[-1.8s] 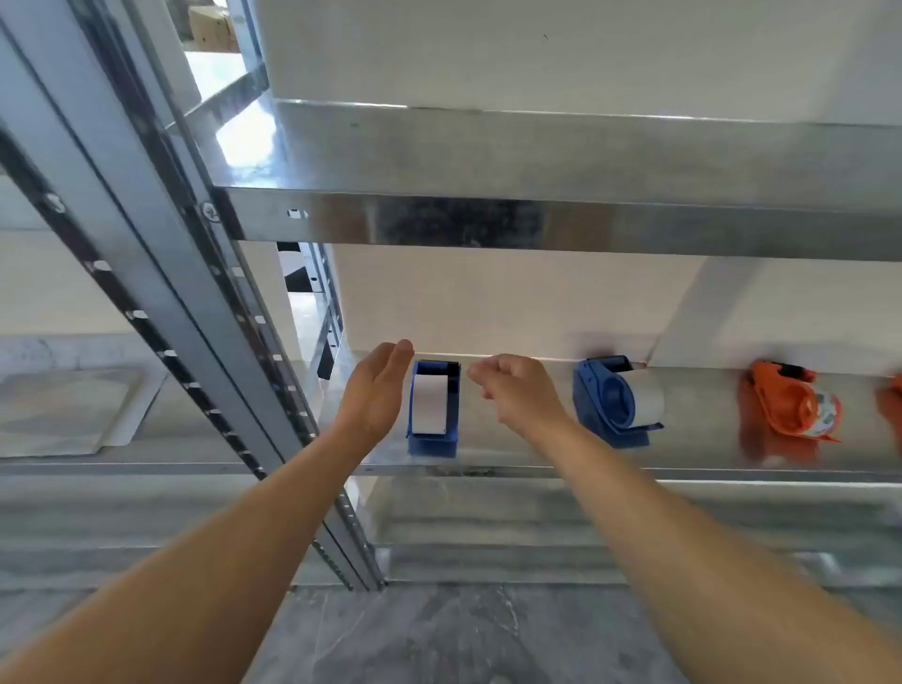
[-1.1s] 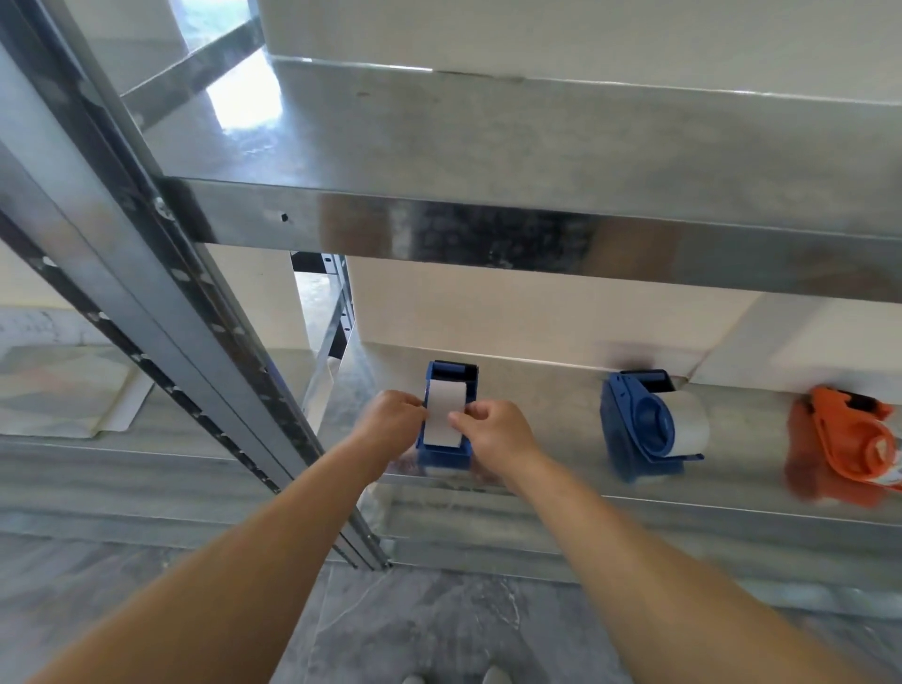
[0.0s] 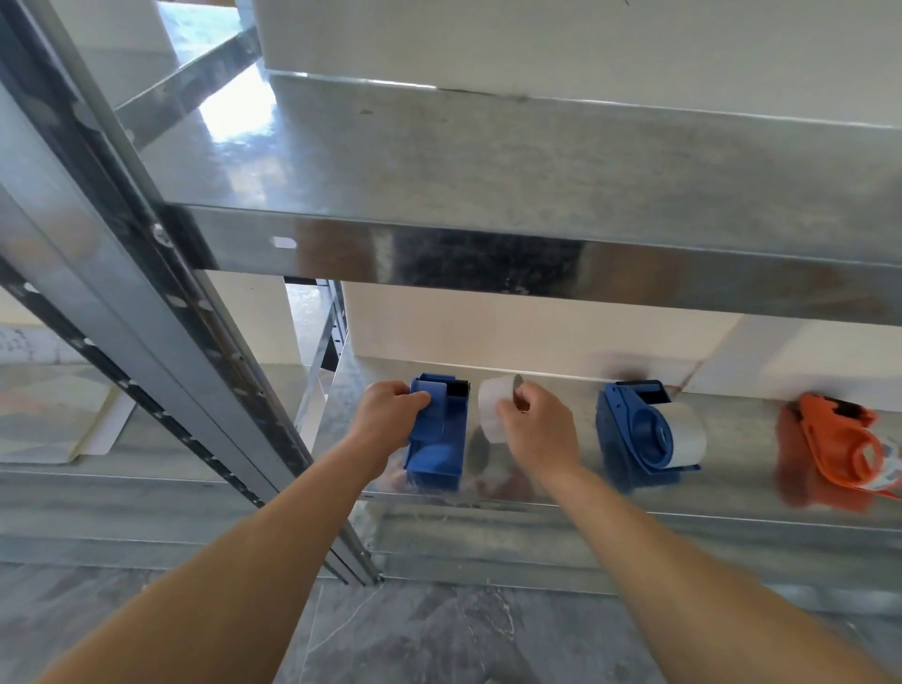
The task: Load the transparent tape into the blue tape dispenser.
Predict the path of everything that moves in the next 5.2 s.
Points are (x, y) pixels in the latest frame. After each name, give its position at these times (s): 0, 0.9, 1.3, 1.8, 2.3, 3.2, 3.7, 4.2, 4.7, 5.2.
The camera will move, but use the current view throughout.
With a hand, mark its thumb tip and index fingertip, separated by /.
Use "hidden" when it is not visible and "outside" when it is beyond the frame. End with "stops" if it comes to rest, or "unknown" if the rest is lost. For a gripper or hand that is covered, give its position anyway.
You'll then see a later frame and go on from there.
blue tape dispenser: (438, 426) (425, 421) (424, 420) (418, 396) stops
white tape roll: (498, 408) (525, 424) (523, 425) (537, 431) stops
left hand: (423, 397)/(421, 406) (409, 422)/(412, 423) (416, 411)/(397, 390) (548, 383)/(519, 346) (877, 456)/(811, 407) outside outside outside outside outside
right hand: (506, 401)/(514, 422) (517, 439)/(519, 425) (518, 429)/(522, 414) (609, 412)/(619, 376) outside outside outside outside outside outside

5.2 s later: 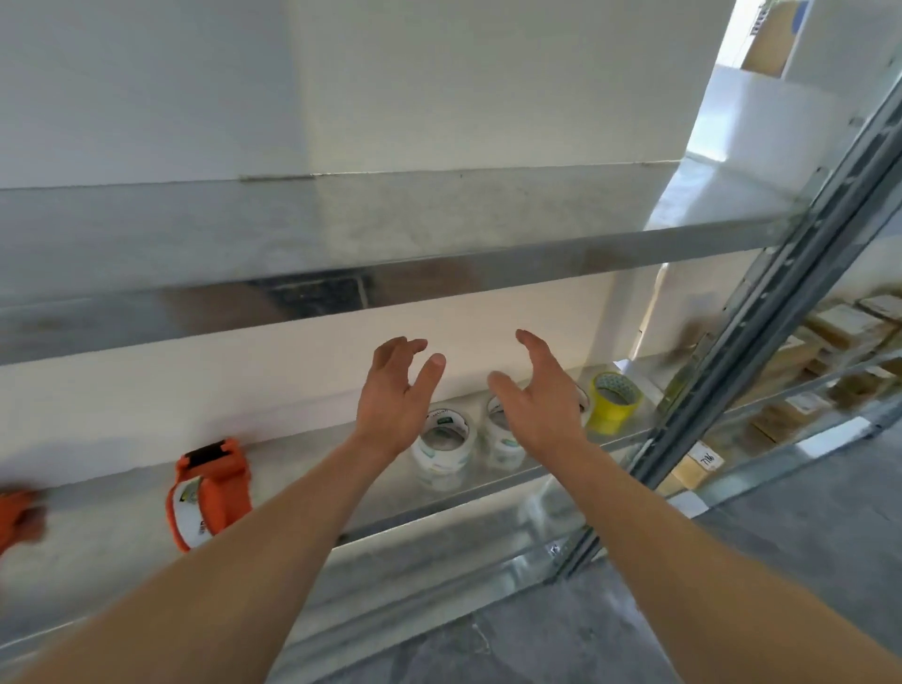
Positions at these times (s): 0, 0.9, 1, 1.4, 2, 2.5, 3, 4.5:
transparent tape roll: (443, 439) (437, 438) (437, 439) (402, 436) (414, 409) (434, 412) (427, 412) (422, 420)
left hand: (437, 354)/(427, 340) (383, 412)/(350, 406) (374, 416)/(346, 410) (385, 436)/(343, 416) (425, 414)/(390, 387) (452, 406)/(426, 402) (433, 415)/(420, 416) (417, 423)/(415, 430)
right hand: (491, 372)/(517, 333) (447, 450)/(446, 445) (449, 447)/(445, 446) (428, 443)/(427, 451) (431, 410)/(447, 425) (450, 393)/(473, 419) (427, 393)/(473, 413) (425, 406)/(470, 422)

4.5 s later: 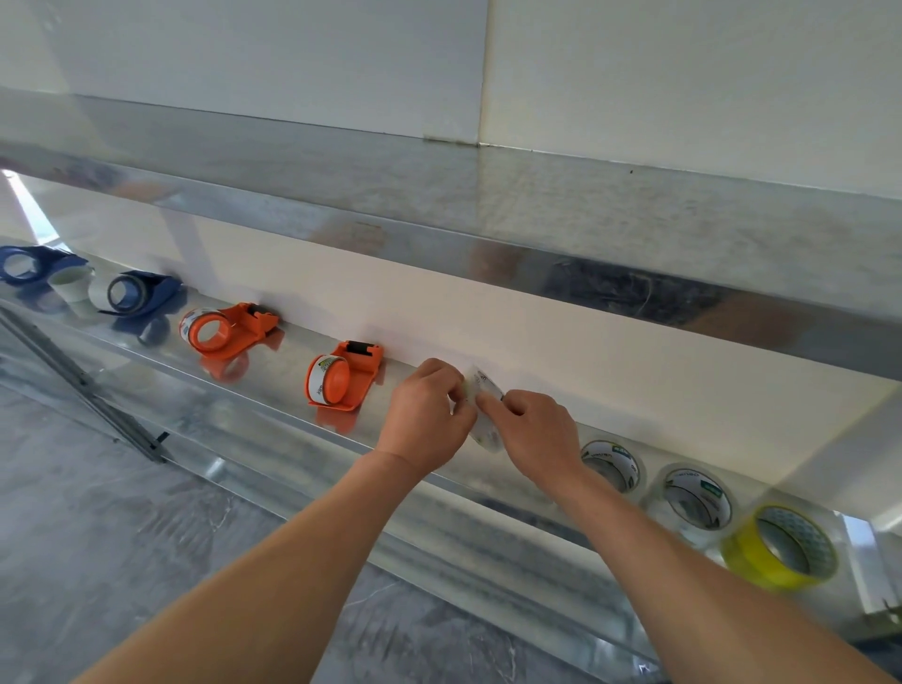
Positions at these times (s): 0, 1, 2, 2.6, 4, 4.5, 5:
transparent tape roll: (482, 406) (301, 401) (160, 428) (61, 415) outside outside outside
left hand: (465, 403)/(459, 407) (282, 396)/(283, 376) (129, 414)/(138, 397) outside outside outside outside
right hand: (483, 393)/(515, 433) (302, 373)/(285, 396) (160, 401)/(134, 402) (64, 388)/(46, 386) outside outside outside

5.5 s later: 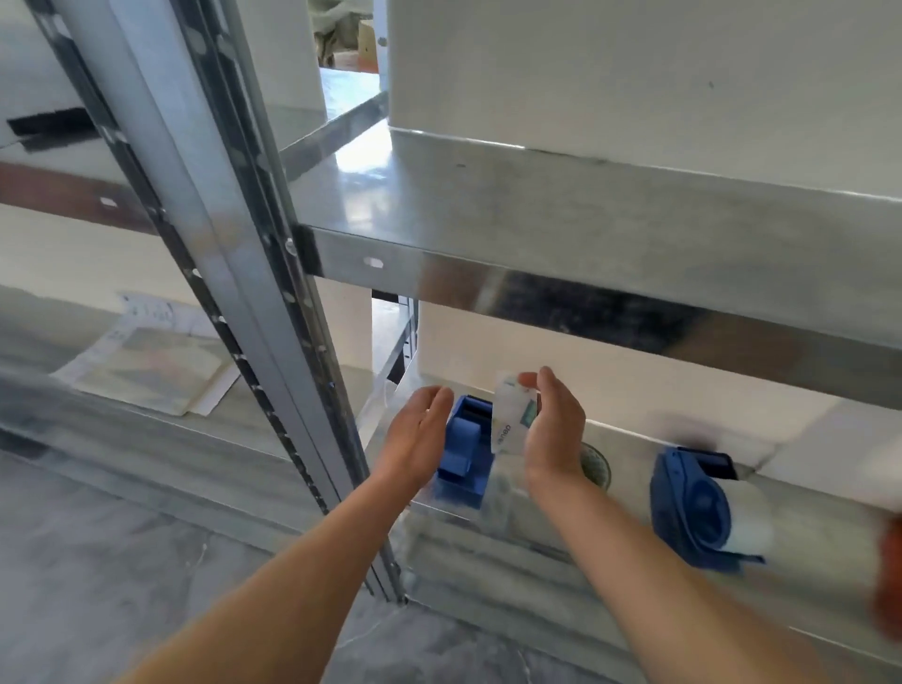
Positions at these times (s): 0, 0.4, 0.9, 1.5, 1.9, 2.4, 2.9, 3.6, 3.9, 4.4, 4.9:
transparent tape roll: (514, 415) (511, 431) (502, 430) (495, 441) (490, 436) (479, 432) (478, 431) (470, 429) (470, 428) (461, 434) (472, 447)
left hand: (444, 387)/(450, 388) (450, 395)/(460, 401) (452, 408)/(452, 405) (448, 406)/(458, 398) (449, 406)/(458, 400) (447, 408)/(456, 401) (446, 407)/(458, 400) (443, 407)/(457, 403) (446, 404)/(461, 406) (456, 417)/(456, 412) (467, 432)/(467, 429)
right hand: (544, 369)/(514, 380) (547, 388)/(516, 398) (538, 395)/(507, 407) (537, 405)/(509, 417) (536, 399)/(505, 411) (523, 390)/(490, 405) (518, 388)/(488, 404) (501, 381)/(497, 394) (503, 379)/(486, 400) (503, 383)/(466, 411) (516, 424)/(492, 427)

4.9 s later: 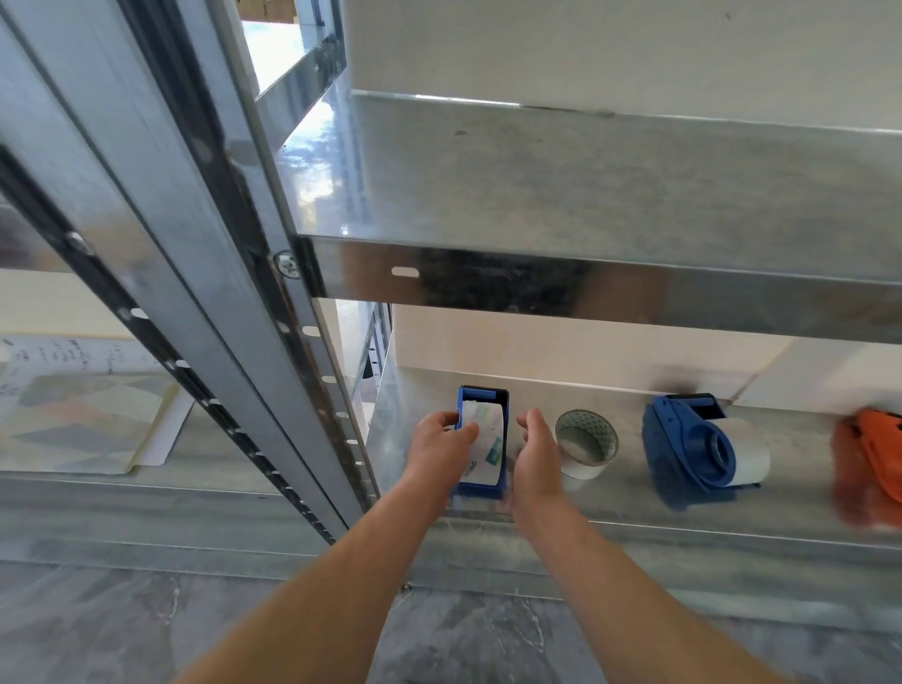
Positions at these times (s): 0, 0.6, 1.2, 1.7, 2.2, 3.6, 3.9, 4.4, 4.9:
blue tape dispenser: (482, 441) (519, 402) (539, 402) (538, 462) (537, 457) (538, 463) (521, 477) (516, 476) (523, 467)
transparent tape roll: (482, 440) (490, 421) (500, 422) (485, 453) hidden hidden hidden hidden hidden
left hand: (475, 426)/(472, 422) (456, 415)/(479, 412) (481, 401)/(513, 405) (489, 413)/(494, 428) (502, 419)/(511, 431) (498, 424)/(509, 440) (494, 437)/(491, 439) (495, 437)/(491, 435) (492, 428)/(499, 432)
right hand: (524, 408)/(499, 415) (545, 410)/(525, 413) (564, 421)/(549, 402) (532, 522)/(511, 481) (540, 507)/(514, 467) (545, 517)/(518, 475) (543, 527)/(519, 483) (538, 525)/(518, 485) (523, 503)/(503, 458)

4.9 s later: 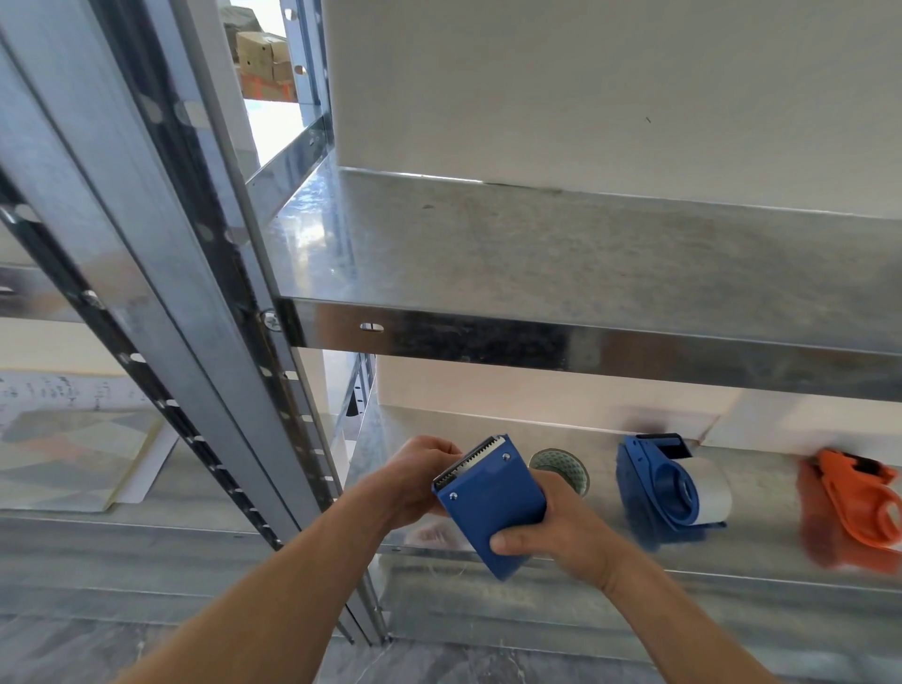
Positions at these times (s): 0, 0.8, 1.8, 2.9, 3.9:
left hand: (465, 466)/(471, 470) (467, 474)/(465, 483) (456, 465)/(458, 472) (447, 432)/(451, 437) (443, 416)/(450, 427)
right hand: (486, 538)/(472, 495) (490, 540)/(472, 500) (482, 541)/(472, 500) (495, 537)/(494, 499) (484, 517)/(492, 492)

